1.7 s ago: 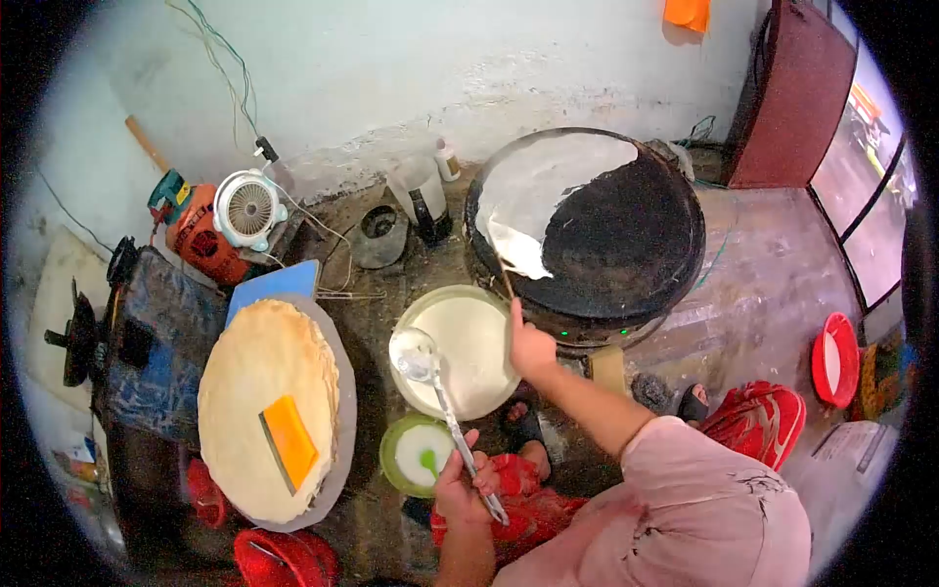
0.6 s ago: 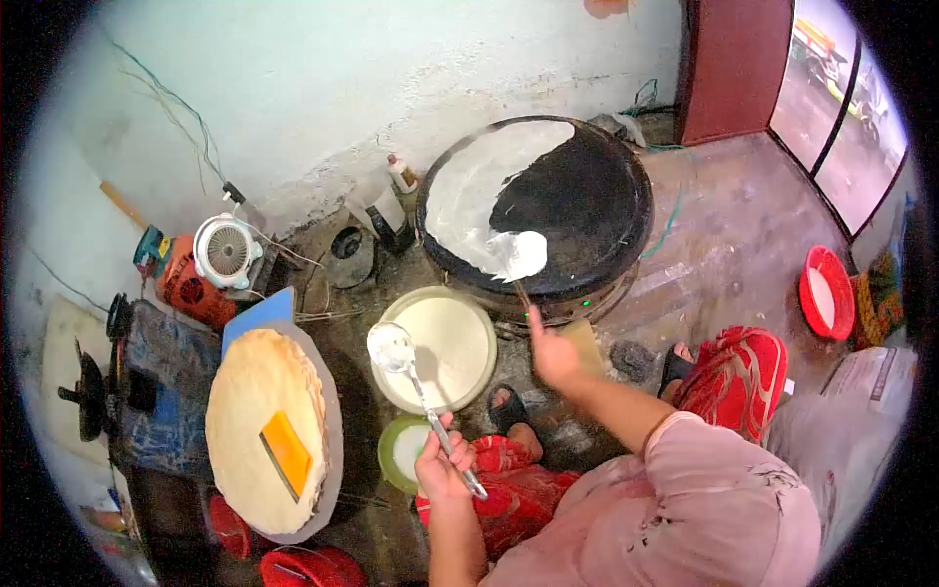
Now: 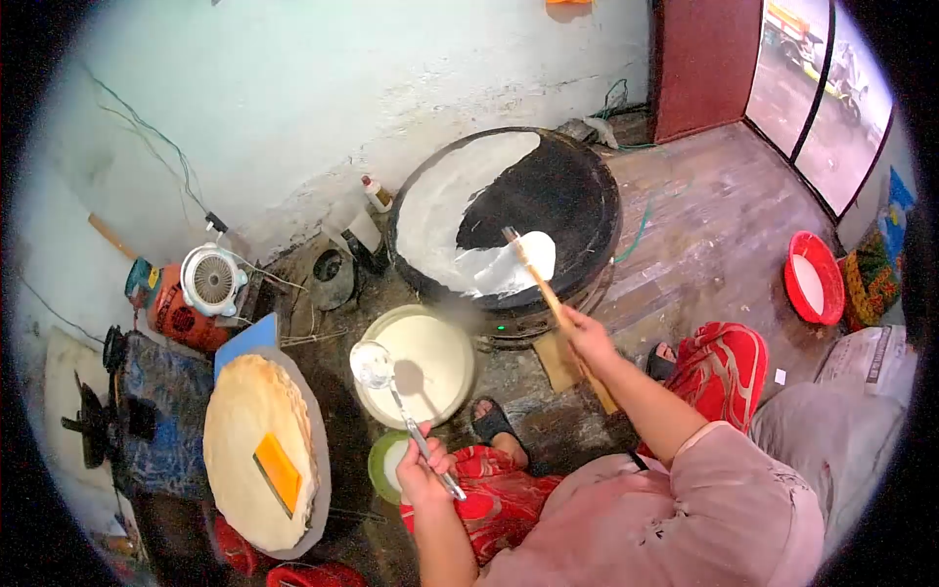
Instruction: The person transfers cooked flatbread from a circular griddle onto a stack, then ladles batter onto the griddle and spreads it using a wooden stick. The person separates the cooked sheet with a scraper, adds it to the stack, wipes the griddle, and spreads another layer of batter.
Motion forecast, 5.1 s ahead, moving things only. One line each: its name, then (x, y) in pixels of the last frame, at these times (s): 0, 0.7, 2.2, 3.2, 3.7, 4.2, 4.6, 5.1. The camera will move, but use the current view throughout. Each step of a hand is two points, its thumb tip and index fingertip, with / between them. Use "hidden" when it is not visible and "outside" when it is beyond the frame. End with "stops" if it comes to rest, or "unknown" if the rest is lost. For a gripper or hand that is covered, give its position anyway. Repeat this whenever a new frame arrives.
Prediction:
metal ladle: (402, 411) (417, 396) (448, 332) (436, 337) (433, 350) (425, 366) (419, 372) (419, 372)
wooden spreading stick: (555, 305) (597, 241) (608, 189) (591, 163) (552, 178) (543, 187) (564, 178) (527, 215)
left hand: (407, 439)/(424, 425) (421, 425)/(438, 408) (452, 357)/(465, 342) (443, 371)/(455, 352) (443, 378)/(452, 368) (428, 394)/(443, 378) stops
right hand: (563, 338)/(562, 308) (626, 278)/(618, 256) (636, 187)/(621, 179) (605, 168)/(597, 164) (574, 189)/(565, 188) (557, 201)/(553, 200) (578, 193)/(573, 190) (554, 225)/(546, 224)

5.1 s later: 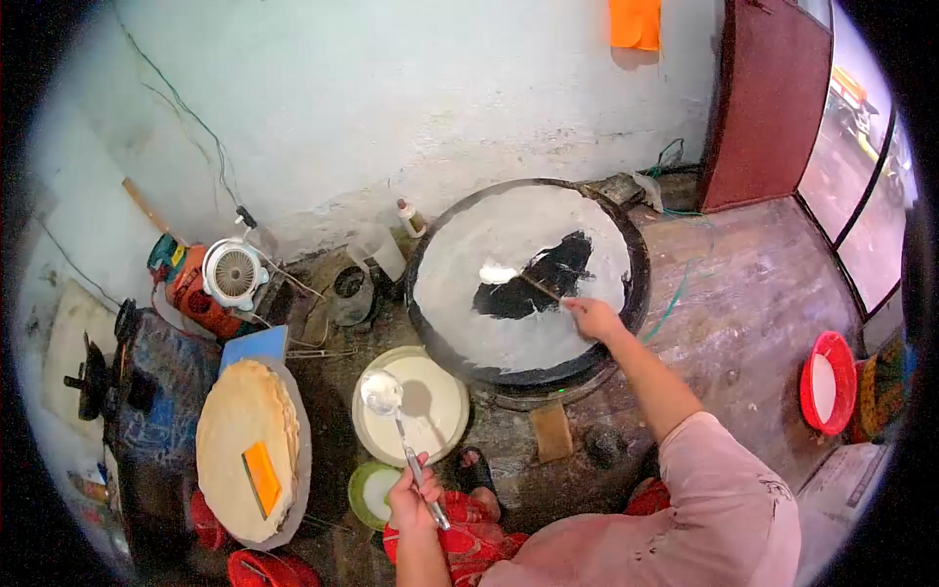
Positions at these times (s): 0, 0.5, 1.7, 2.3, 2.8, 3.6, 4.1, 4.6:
metal ladle: (403, 439) (401, 451) (418, 446) (430, 440) (434, 441) (426, 465) (419, 479) (436, 478)
wooden spreading stick: (549, 292) (525, 344) (574, 333) (639, 278) (639, 308) (590, 347) (586, 364) (551, 377)
left hand: (405, 466)/(423, 454) (401, 470)/(419, 459) (405, 467)/(424, 457) (406, 464)/(427, 455) (412, 462)/(430, 454) (413, 471)/(434, 462) (411, 483)/(431, 476) (437, 474)/(453, 472)
right hand: (574, 308)/(567, 304) (559, 366)/(541, 348) (602, 361)/(596, 343) (650, 291)/(645, 283) (660, 318)/(654, 310) (609, 362)/(605, 352) (598, 375)/(597, 366) (566, 401)/(566, 388)

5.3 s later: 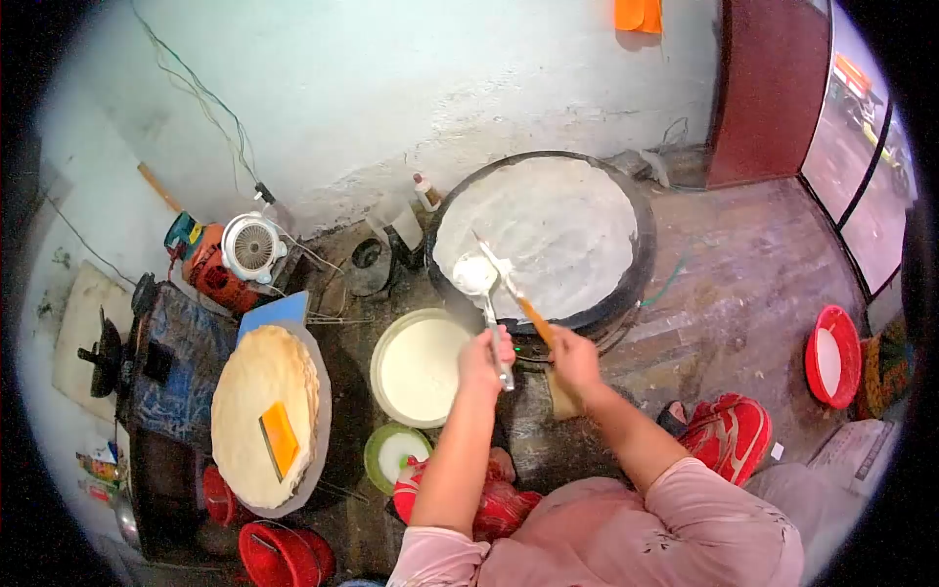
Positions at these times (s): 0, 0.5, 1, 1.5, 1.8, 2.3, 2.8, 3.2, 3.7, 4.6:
metal ladle: (489, 316) (390, 333) (420, 406) stops
wooden spreading stick: (530, 311) (544, 330) (593, 343) (611, 325) (603, 325) (623, 313) (616, 316) (618, 302) (578, 280) (609, 277)
left hand: (490, 329)/(502, 329) (378, 361)/(405, 344) (406, 420)/(412, 424) (437, 347)/(447, 337) (461, 345)/(471, 339) (464, 348)/(474, 343) (463, 347)/(475, 344) (467, 349)/(477, 344) (471, 347)/(480, 342) (477, 347)/(488, 339)
right hand: (557, 337)/(553, 324) (557, 341)/(550, 335) (597, 386)/(598, 356) (623, 349)/(618, 332) (624, 356)/(619, 340) (631, 331)/(627, 317) (633, 348)/(629, 333) (626, 355)/(629, 331) (595, 307)/(590, 296) (625, 296)/(618, 287)

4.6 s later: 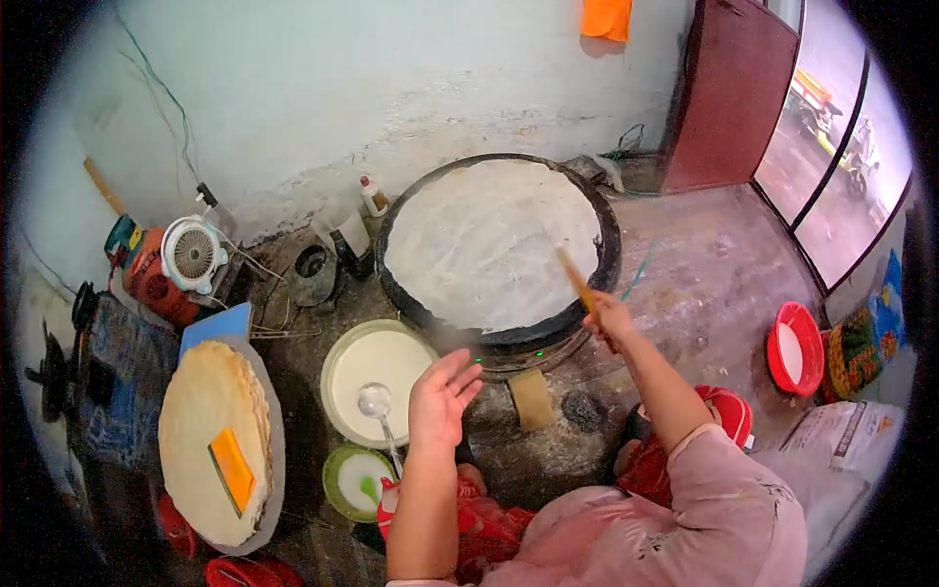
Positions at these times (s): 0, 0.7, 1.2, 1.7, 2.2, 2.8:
wooden spreading stick: (577, 282) (578, 290) (510, 342) (410, 372) (421, 387) (421, 387)
orange scraper: (232, 471) (232, 471) (232, 471) (232, 471) (232, 471) (205, 454)
left hand: (451, 363)/(460, 353) (463, 361)/(470, 352) (496, 372)/(503, 362) (470, 370)/(481, 357) (240, 436)/(233, 428) (209, 471)/(208, 480)
right hand: (596, 300)/(587, 291) (597, 334)/(594, 319) (555, 391)/(554, 367) (445, 413)/(445, 398) (523, 460)/(517, 450) (503, 452)/(501, 442)

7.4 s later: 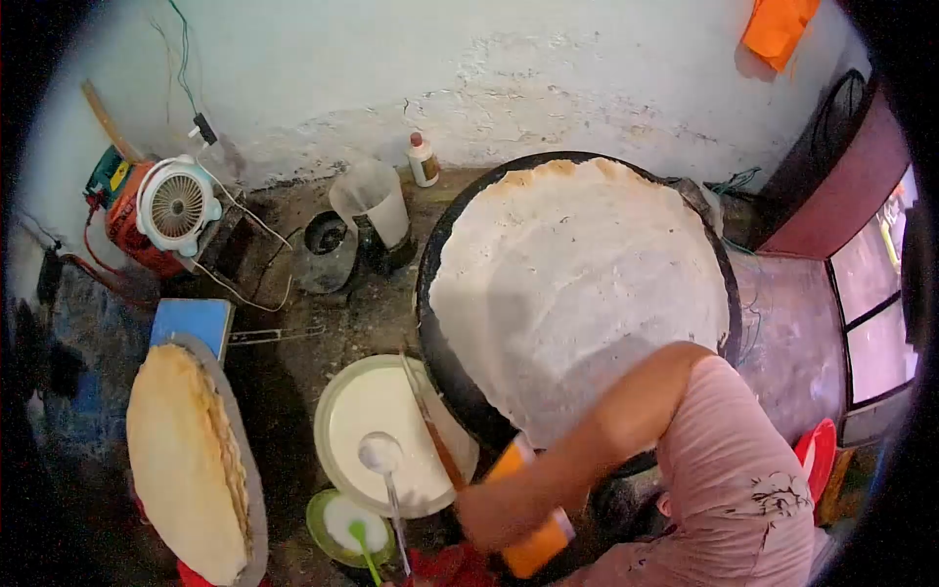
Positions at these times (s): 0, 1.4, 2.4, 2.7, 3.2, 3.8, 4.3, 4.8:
orange scraper: hidden (601, 554) (643, 527) (637, 465) (562, 459) (626, 489) (702, 492) (729, 464)
large thin pale flatbread: (578, 293) (578, 293) (578, 293) (587, 278) (592, 258) (600, 289) (587, 288) (588, 245)

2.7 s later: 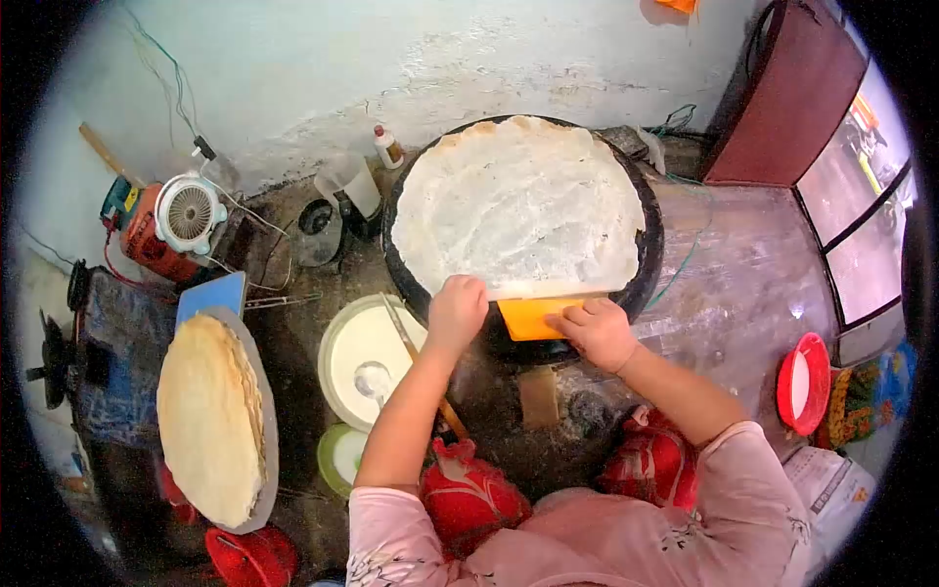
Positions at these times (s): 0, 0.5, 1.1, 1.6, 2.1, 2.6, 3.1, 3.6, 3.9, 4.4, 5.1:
orange scraper: (543, 318) (478, 313) (536, 337) (615, 345) (642, 323) (653, 337) (672, 328) (681, 324) (680, 321) (694, 314) (626, 322)
large thin pale flatbread: (518, 210) (520, 194) (523, 212) (520, 218) (507, 180) (514, 227) (505, 228) (505, 229) (511, 223) (501, 205) (495, 270)
left hand: (482, 294)/(480, 291) (482, 203)/(477, 202) (493, 284)/(498, 269) (531, 311)/(541, 295) (508, 246)/(511, 240) (464, 282)/(440, 273) (426, 275)/(415, 286) (421, 287)/(412, 289) (451, 254)/(450, 262) (480, 236)/(474, 234) (382, 253)/(383, 253)
right hand: (571, 342)/(554, 329) (480, 323)/(476, 317) (565, 356)/(548, 338) (646, 368)/(639, 341) (661, 352)/(661, 325) (669, 349)/(668, 328) (687, 342)/(687, 321) (694, 338)/(696, 320) (695, 335)/(696, 317) (709, 329)/(709, 313) (628, 260)/(638, 215)

